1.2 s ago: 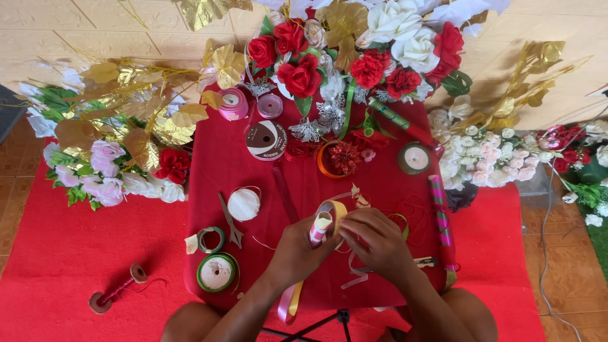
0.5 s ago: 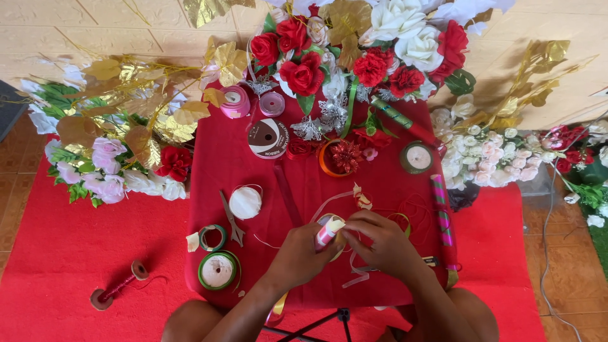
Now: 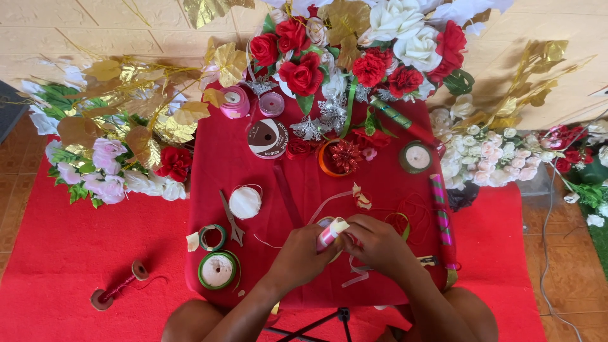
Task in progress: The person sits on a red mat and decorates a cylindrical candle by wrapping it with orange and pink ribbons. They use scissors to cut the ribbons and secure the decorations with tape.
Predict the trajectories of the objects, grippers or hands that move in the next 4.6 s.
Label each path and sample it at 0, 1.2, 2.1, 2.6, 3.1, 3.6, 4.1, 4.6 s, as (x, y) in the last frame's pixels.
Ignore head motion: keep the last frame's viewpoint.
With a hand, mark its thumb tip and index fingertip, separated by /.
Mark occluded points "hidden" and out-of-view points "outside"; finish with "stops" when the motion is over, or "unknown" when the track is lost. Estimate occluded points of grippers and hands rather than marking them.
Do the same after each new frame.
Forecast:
candle wrapped in pink and orange ribbons: (327, 237) (326, 237) (326, 236) (324, 241) (312, 226) (299, 216) (317, 225) (308, 230)
yellow tape roll: (332, 234) (332, 232) (330, 228) (332, 234) (339, 231) (342, 217) (344, 216) (339, 211)
left hand: (342, 242)/(336, 253) (341, 243)/(334, 252) (340, 242)/(335, 245) (329, 251)/(329, 252) (322, 234)/(324, 222) (314, 223)/(302, 186) (338, 235)/(334, 212) (320, 216)/(314, 207)
right hand: (342, 237)/(342, 232) (344, 237)/(344, 227) (345, 237)/(339, 226) (350, 237)/(346, 232) (357, 230)/(353, 224) (360, 221)/(361, 220) (352, 219)/(353, 217) (354, 223)/(352, 213)

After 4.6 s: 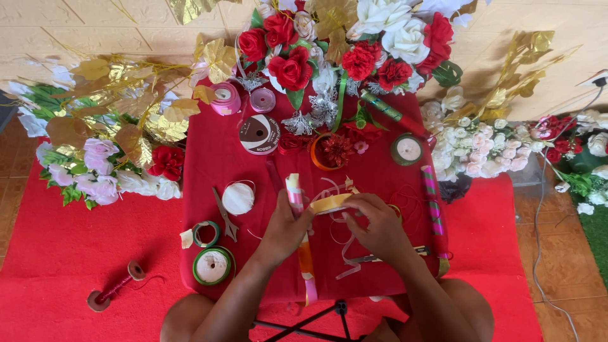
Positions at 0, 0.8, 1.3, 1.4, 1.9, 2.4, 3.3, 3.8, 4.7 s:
yellow tape roll: (331, 203) (336, 203) (321, 195) stops
black-handled scissors with tape on the blades: (382, 256) (382, 256) (391, 256) (389, 257) (404, 250) (366, 205) (355, 222) stops
left hand: (312, 209)/(305, 201) (326, 217)/(329, 196) (313, 209)/(313, 187) (314, 209)/(313, 187) (316, 209)/(312, 186) (317, 209)/(316, 190) (316, 206)/(324, 197) (311, 208)/(323, 195) (302, 216)/(322, 194)
right hand: (346, 215)/(343, 206) (352, 218)/(345, 210) (412, 260)/(402, 242) (407, 265)/(401, 244) (424, 252)/(417, 249) (377, 227)/(376, 207) (360, 239)/(359, 218) (359, 241)/(358, 222) (359, 238)/(356, 226)

